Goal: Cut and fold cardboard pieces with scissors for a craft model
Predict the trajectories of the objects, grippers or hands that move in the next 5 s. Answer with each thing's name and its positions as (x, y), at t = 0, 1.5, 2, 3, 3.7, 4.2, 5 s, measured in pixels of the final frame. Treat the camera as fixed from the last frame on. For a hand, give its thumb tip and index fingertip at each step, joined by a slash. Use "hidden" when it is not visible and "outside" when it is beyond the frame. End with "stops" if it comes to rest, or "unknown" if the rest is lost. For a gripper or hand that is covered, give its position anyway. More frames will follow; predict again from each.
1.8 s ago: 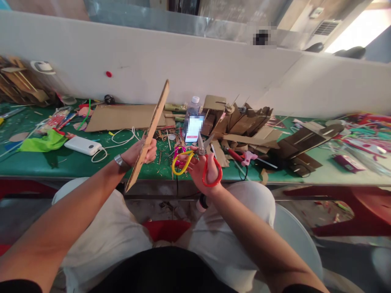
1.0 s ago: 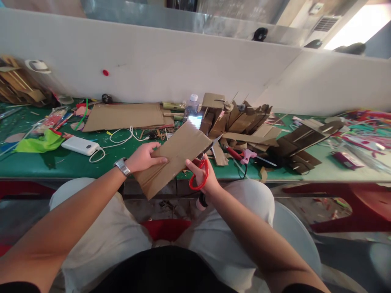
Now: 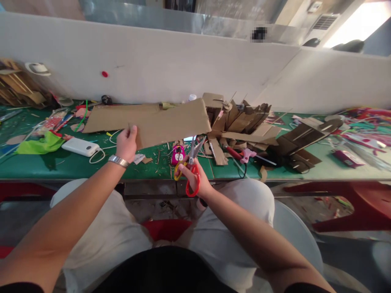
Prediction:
creased brown cardboard strip: (169, 124) (175, 140) (175, 140) (177, 136) (180, 146) (178, 147) (176, 148)
scissors with red and yellow handles: (191, 160) (177, 166) (177, 165) (222, 148) (225, 145) (224, 150) (223, 156)
left hand: (138, 124)/(136, 137) (146, 133)/(142, 143) (146, 132)/(141, 142) (143, 128)/(142, 136) (157, 143)/(151, 137) (155, 141)/(146, 136) (154, 141)/(141, 139)
right hand: (178, 164)/(183, 162) (173, 170)/(169, 167) (171, 170)/(170, 167) (217, 147)/(208, 142) (207, 147)/(210, 135) (204, 151)/(208, 140) (201, 154)/(210, 140)

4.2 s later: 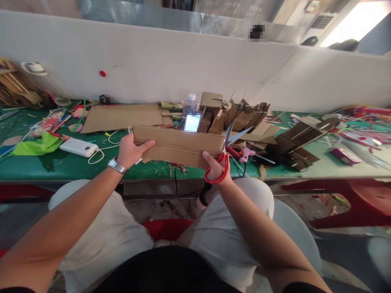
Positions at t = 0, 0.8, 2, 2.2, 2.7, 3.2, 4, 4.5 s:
creased brown cardboard strip: (178, 146) (176, 147) (164, 125) (162, 125) (173, 140) (193, 137) (204, 125) (180, 112)
scissors with red and yellow handles: (224, 149) (223, 156) (197, 155) (200, 153) (203, 151) (193, 158) (174, 149) (159, 133)
left hand: (155, 141)/(146, 136) (153, 141)/(140, 139) (133, 123)/(133, 131) (135, 126)/(132, 127) (158, 146)/(161, 141) (177, 166)/(174, 150) (161, 155)/(165, 148) (149, 142)/(151, 138)
right hand: (204, 151)/(208, 139) (201, 154)/(209, 140) (193, 155)/(189, 155) (205, 150)/(191, 154) (213, 149)/(194, 151) (208, 161)/(176, 162) (194, 173)/(186, 176) (185, 163)/(180, 175)

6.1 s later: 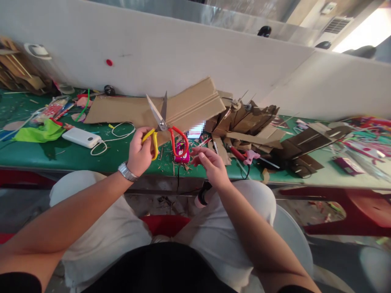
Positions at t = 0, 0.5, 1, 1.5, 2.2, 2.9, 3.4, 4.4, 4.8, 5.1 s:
creased brown cardboard strip: (182, 111) (189, 119) (179, 110) (187, 117) (177, 114) (179, 116) (180, 117) (182, 119) stops
scissors with red and yellow handles: (163, 126) (169, 132) (159, 123) (165, 129) (160, 124) (162, 126) (162, 127) (164, 129) stops
right hand: (198, 153)/(192, 150) (184, 167)/(180, 171) (208, 145)/(204, 149) (188, 162)/(184, 171) (293, 132)/(287, 144) (218, 161)/(212, 148) (239, 153)/(215, 142) (276, 159)/(212, 138) (264, 187)/(208, 146) (222, 200)/(202, 169)

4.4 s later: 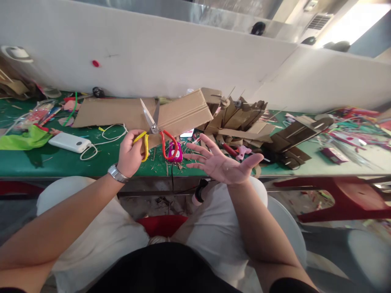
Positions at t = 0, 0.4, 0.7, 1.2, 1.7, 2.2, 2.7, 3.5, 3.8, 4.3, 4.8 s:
creased brown cardboard strip: (171, 118) (172, 119) (172, 120) (175, 121) (176, 121) (176, 123) (181, 129) (188, 135) stops
scissors with red and yellow handles: (154, 129) (155, 130) (156, 131) (157, 131) (158, 132) (158, 133) (167, 142) (171, 149) (171, 150) (173, 152) hidden
left hand: (144, 137)/(144, 134) (145, 138)/(145, 135) (145, 138)/(146, 136) (146, 139)/(147, 137) (146, 139)/(147, 137) (148, 140)/(148, 138) (155, 149)/(157, 145) (156, 154)/(161, 148) (157, 156)/(161, 150) (156, 158)/(162, 152) unknown
right hand: (260, 153)/(200, 136) (249, 181)/(196, 144) (212, 196)/(193, 167) (197, 185)/(199, 183) (197, 170)/(189, 173) (195, 168)/(187, 159) (189, 153)/(185, 156) (184, 154)/(184, 161) (183, 154)/(185, 165) (185, 154)/(186, 163) (183, 156)/(186, 161)

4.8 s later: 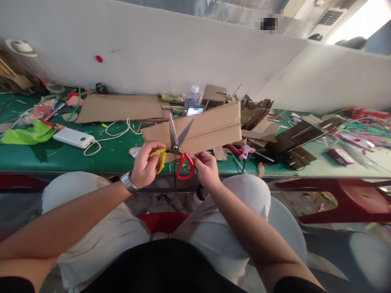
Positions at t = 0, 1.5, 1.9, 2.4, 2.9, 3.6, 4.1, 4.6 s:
creased brown cardboard strip: (192, 132) (196, 132) (193, 136) (196, 136) (196, 138) (197, 136) (201, 132) (202, 132)
right hand: (187, 154)/(190, 159) (189, 158)/(192, 157) (189, 158)/(189, 160) (189, 160)/(191, 161) (189, 159)/(193, 163) (189, 159)/(196, 163) (191, 161)/(197, 157) (193, 160)/(196, 155)

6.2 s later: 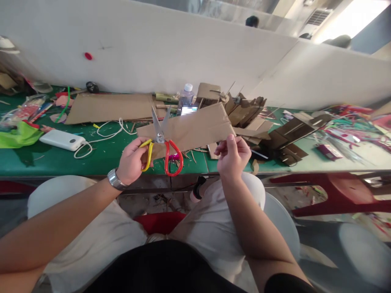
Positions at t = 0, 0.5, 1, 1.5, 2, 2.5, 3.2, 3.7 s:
creased brown cardboard strip: (187, 131) (186, 130) (184, 128) (184, 130) (177, 125) (159, 117) (161, 117) (159, 112)
scissors with red and yellow handles: (160, 138) (159, 136) (158, 135) (162, 139) (168, 154) (176, 154) (173, 161) (176, 159)
left hand: (150, 147)/(150, 143) (149, 147)/(149, 142) (147, 144)/(147, 139) (150, 146)/(151, 143) (150, 145)/(152, 136) (135, 129)/(133, 125) (132, 125)/(123, 117) (130, 122)/(127, 117)
right hand: (230, 133)/(228, 146) (229, 133)/(221, 144) (225, 136)/(219, 144) (186, 161)/(180, 167) (191, 159)/(192, 182) (192, 156)/(190, 177) (175, 171)/(183, 161) (177, 162)/(168, 161)

